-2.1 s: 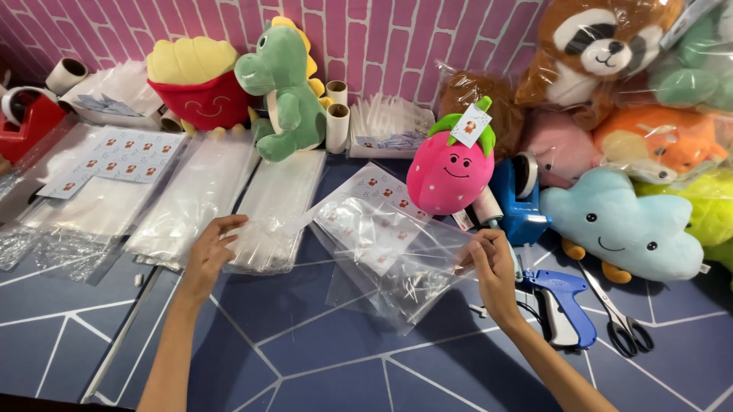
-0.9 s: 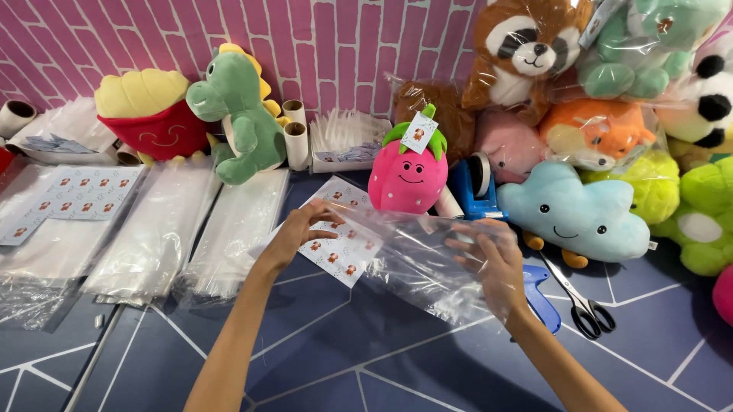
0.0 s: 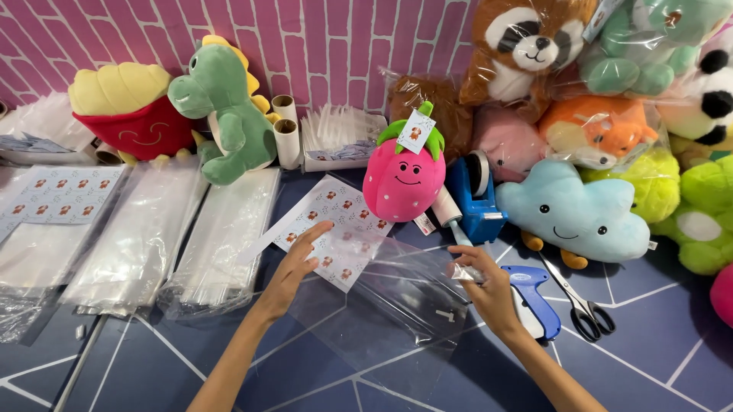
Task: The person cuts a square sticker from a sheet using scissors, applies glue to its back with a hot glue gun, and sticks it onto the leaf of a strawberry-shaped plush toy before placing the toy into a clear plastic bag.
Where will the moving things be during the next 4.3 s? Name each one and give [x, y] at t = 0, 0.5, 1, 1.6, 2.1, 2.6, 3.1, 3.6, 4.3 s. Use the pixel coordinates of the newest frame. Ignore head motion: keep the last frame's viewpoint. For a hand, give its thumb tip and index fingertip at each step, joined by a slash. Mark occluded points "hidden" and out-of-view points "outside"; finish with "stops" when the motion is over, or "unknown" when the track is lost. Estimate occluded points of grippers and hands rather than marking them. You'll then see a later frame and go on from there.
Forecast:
clear plastic bag: [378, 311] [370, 323] [370, 323] [369, 326] [370, 328] [370, 330] [373, 332] [372, 326] [373, 320]
left hand: [318, 257]/[331, 225] [321, 249]/[327, 252] [329, 257]/[319, 231] [327, 257]/[323, 243] [321, 255]/[329, 258] [328, 261]/[325, 249] [308, 250]/[319, 229] [319, 268]/[350, 254] [335, 260]/[338, 261]
right hand: [452, 270]/[450, 251] [450, 263]/[441, 265] [452, 262]/[441, 261] [460, 259]/[445, 266] [467, 257]/[445, 257] [455, 290]/[441, 269] [452, 275]/[430, 270] [441, 281]/[432, 261] [445, 271]/[447, 270]

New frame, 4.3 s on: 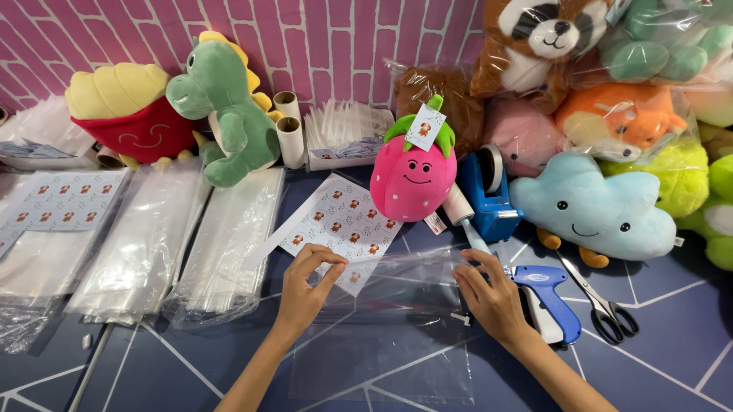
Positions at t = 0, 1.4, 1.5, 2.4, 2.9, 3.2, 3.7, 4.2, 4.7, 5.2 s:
clear plastic bag: [384, 326] [382, 307] [381, 300] [374, 294] [368, 296] [366, 295] [370, 311] [369, 302] [369, 306] [370, 309]
pink strawberry plush toy: [412, 173] [412, 173] [412, 173] [412, 173] [406, 172] [405, 168] [356, 217] [366, 203] [367, 213] [364, 214]
left hand: [342, 265]/[345, 266] [339, 261]/[342, 254] [330, 260]/[340, 238] [317, 267]/[337, 234] [314, 267]/[332, 231] [312, 268]/[328, 231] [318, 263]/[325, 233] [313, 272]/[324, 231] [330, 267]/[320, 225] [340, 264]/[304, 213]
right hand: [457, 272]/[459, 272] [427, 259]/[426, 260] [433, 251]/[421, 247] [435, 243]/[413, 222] [411, 177]/[462, 142] [399, 167]/[456, 134] [387, 205]/[386, 172] [379, 226]/[417, 144] [379, 234]/[408, 154] [377, 231]/[397, 164]

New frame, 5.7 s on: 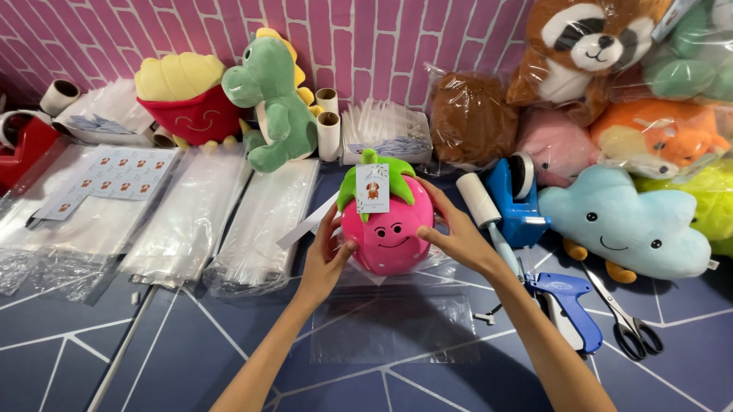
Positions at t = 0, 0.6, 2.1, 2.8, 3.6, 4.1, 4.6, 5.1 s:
clear plastic bag: [393, 303] [386, 309] [383, 307] [379, 306] [383, 299] [382, 296] [387, 274] [388, 233]
pink strawberry plush toy: [386, 220] [380, 227] [366, 234] [366, 236] [378, 240] [384, 241] [393, 240] [396, 235]
left hand: [358, 239]/[337, 200] [384, 268]/[332, 189] [366, 257]/[324, 201] [354, 249]/[327, 219] [354, 225]/[313, 181] [380, 253]/[351, 192] [393, 225]/[382, 182] [380, 189]/[344, 129]
right hand: [408, 232]/[415, 178] [400, 247]/[411, 189] [411, 220]/[409, 221] [411, 206]/[411, 213] [411, 221]/[405, 189] [408, 222]/[405, 195] [423, 195]/[409, 183] [439, 156]/[430, 155]

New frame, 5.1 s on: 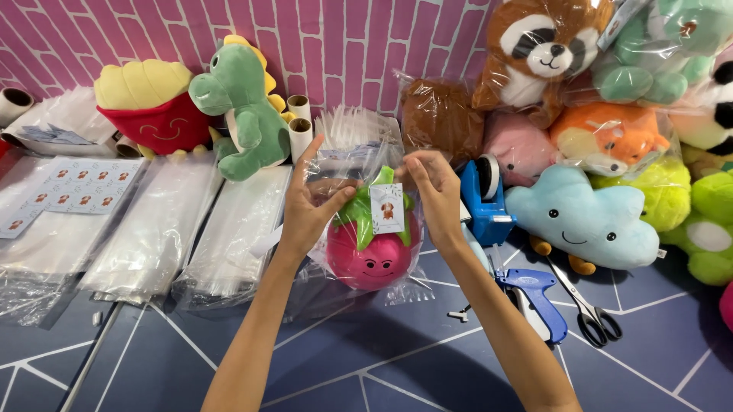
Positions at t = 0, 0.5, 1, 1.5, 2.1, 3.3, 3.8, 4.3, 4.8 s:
clear plastic bag: [364, 235] [363, 236] [371, 226] [378, 219] [378, 215] [372, 200] [371, 188] [367, 194] [368, 202]
pink strawberry plush toy: [372, 237] [371, 238] [381, 241] [385, 240] [383, 240] [376, 241] [373, 222] [370, 228] [371, 228]
left hand: [355, 192]/[317, 133] [329, 233]/[334, 179] [370, 245]/[372, 189] [372, 229]/[376, 194] [360, 223]/[363, 212] [305, 170]/[326, 174] [282, 162]/[309, 165] [286, 161]/[309, 163] [279, 161]/[302, 171]
right hand: [411, 158]/[403, 158] [404, 212]/[401, 171] [403, 198]/[399, 190] [411, 189]/[411, 189] [425, 185]/[417, 199] [471, 172]/[455, 176] [477, 166]/[467, 173] [471, 167]/[457, 174] [471, 168]/[464, 180]

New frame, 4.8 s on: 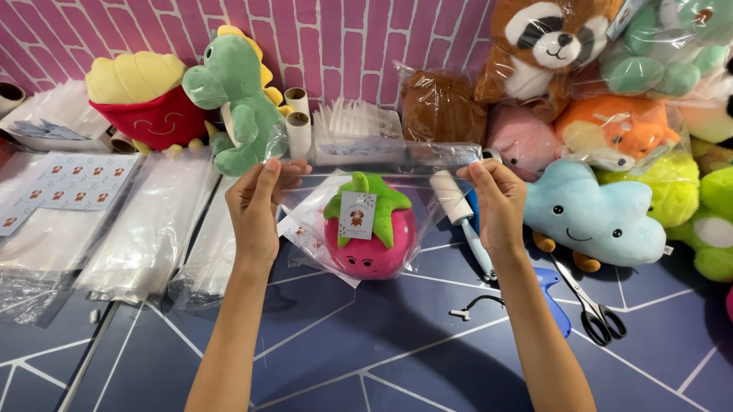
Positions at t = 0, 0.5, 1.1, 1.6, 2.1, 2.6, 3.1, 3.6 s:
left hand: [274, 159]/[298, 169] [272, 162]/[288, 165] [268, 159]/[282, 169] [267, 160]/[279, 174] [271, 155]/[281, 164] [282, 164]/[288, 157] [280, 163]/[284, 154] [283, 170]/[285, 149]
right hand: [474, 164]/[466, 177] [471, 165]/[463, 176] [473, 166]/[464, 179] [473, 164]/[465, 175] [476, 163]/[474, 172] [482, 162]/[479, 167] [479, 162]/[475, 158] [483, 163]/[478, 155]

